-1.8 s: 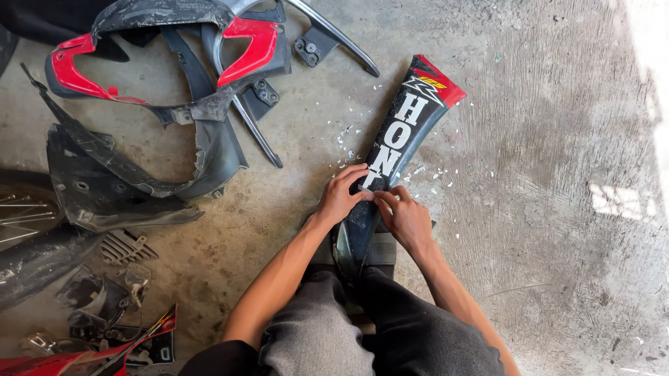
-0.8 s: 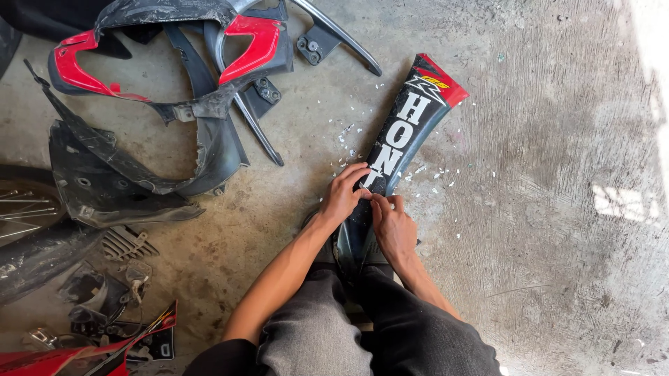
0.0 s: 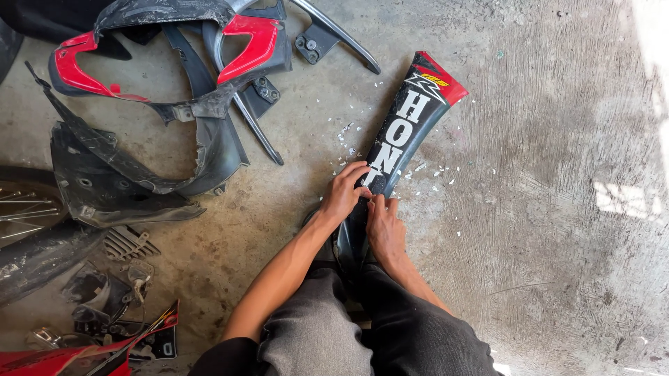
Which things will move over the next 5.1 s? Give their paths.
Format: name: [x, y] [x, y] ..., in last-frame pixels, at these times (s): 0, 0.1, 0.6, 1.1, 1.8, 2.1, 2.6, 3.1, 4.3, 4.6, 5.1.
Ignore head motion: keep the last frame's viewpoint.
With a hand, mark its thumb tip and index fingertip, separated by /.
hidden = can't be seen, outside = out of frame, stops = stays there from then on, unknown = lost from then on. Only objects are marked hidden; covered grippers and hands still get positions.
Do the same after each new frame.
right hand: [370, 205]/[375, 204] [370, 205]/[375, 205] [370, 204]/[373, 204] [383, 202]/[383, 196] [383, 201]/[382, 198] [382, 201]/[382, 198] [380, 200]/[382, 198] stops

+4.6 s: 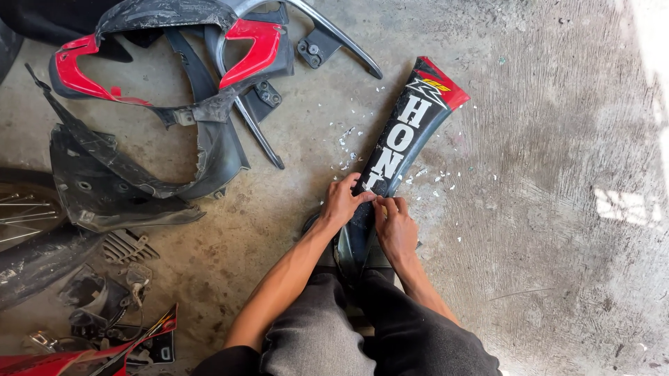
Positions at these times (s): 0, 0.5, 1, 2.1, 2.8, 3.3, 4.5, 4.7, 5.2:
yellow utility knife: [379, 204] [385, 203] [407, 185] [397, 204] [397, 205] [399, 205] [396, 206] [400, 211] [395, 202]
left hand: [375, 195]/[359, 176] [376, 194]/[360, 176] [370, 195]/[372, 183] [370, 185]/[364, 185] [368, 181]/[363, 184] [362, 163]/[364, 167] [368, 182]/[370, 183] [364, 165]/[365, 162] [376, 201]/[372, 167]
right hand: [375, 205]/[379, 206] [378, 202]/[382, 198] [413, 187]/[404, 190] [368, 210]/[396, 195] [368, 210]/[396, 196] [370, 211]/[397, 197] [368, 211]/[396, 196] [384, 208]/[397, 196] [389, 203]/[390, 200]

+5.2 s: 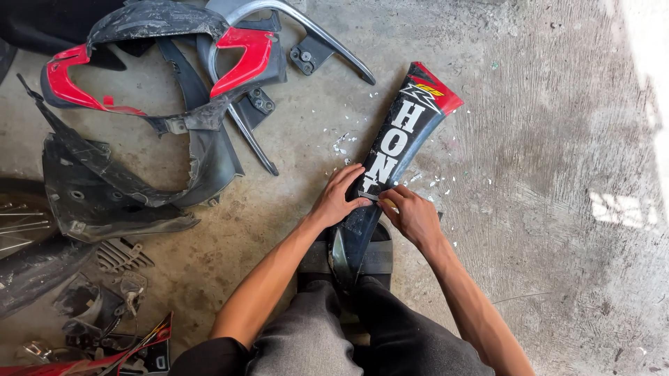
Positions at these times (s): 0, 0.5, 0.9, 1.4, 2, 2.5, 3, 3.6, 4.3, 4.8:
left hand: [370, 203]/[365, 169] [373, 200]/[364, 167] [374, 197]/[365, 167] [373, 196]/[364, 167] [373, 196]/[364, 166] [372, 200]/[364, 167] [372, 197]/[357, 168] [372, 197]/[358, 169] [371, 195]/[358, 172] [370, 193]/[356, 181]
right hand: [383, 205]/[383, 201] [383, 205]/[383, 202] [382, 205]/[381, 201] [379, 203]/[380, 200] [376, 202]/[378, 200] [384, 191]/[384, 193] [378, 204]/[379, 200] [379, 203]/[378, 198] [375, 197]/[376, 193] [372, 196]/[376, 194]

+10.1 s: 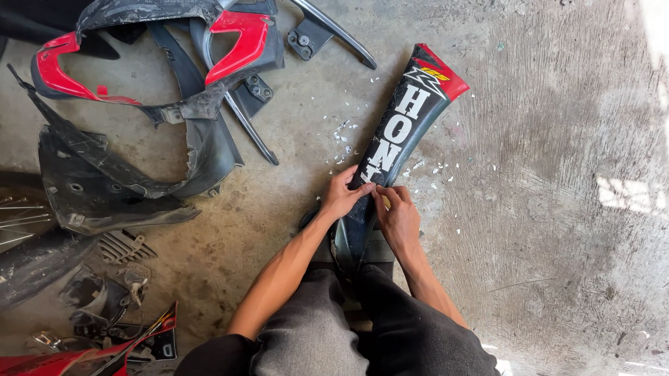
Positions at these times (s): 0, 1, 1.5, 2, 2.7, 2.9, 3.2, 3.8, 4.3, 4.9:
yellow utility knife: [384, 200] [377, 193] [386, 190] [393, 190] [393, 192] [393, 194] [391, 193] [390, 193] stops

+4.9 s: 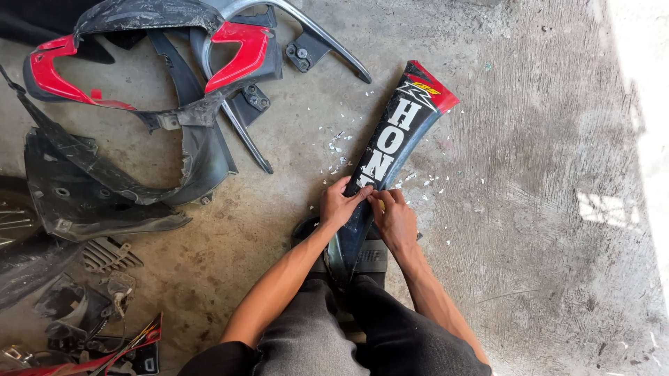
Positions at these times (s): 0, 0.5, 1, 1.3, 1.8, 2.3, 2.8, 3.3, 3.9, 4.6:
black and red Honda fairing panel: [380, 163] [383, 162] [383, 162] [383, 162] [384, 165] [379, 186] [379, 192] stops
yellow utility knife: [379, 201] [379, 201] [376, 199] [376, 198] [384, 199] [385, 224] [388, 228] [387, 226] [387, 230] [386, 236]
left hand: [373, 188]/[362, 181] [372, 187]/[360, 185] [371, 187]/[357, 189] [369, 186]/[356, 188] [379, 221]/[358, 188] [374, 244]/[350, 213] [384, 229]/[362, 200] [378, 222]/[362, 198] [376, 221]/[363, 202] [374, 227]/[360, 207]
right hand: [370, 198]/[375, 199] [370, 197]/[374, 198] [368, 198]/[373, 200] [368, 196]/[373, 198] [377, 198]/[381, 193] [374, 224]/[376, 217] [379, 227]/[377, 220] [381, 229]/[379, 226] [382, 228]/[379, 225] [374, 235]/[376, 232]

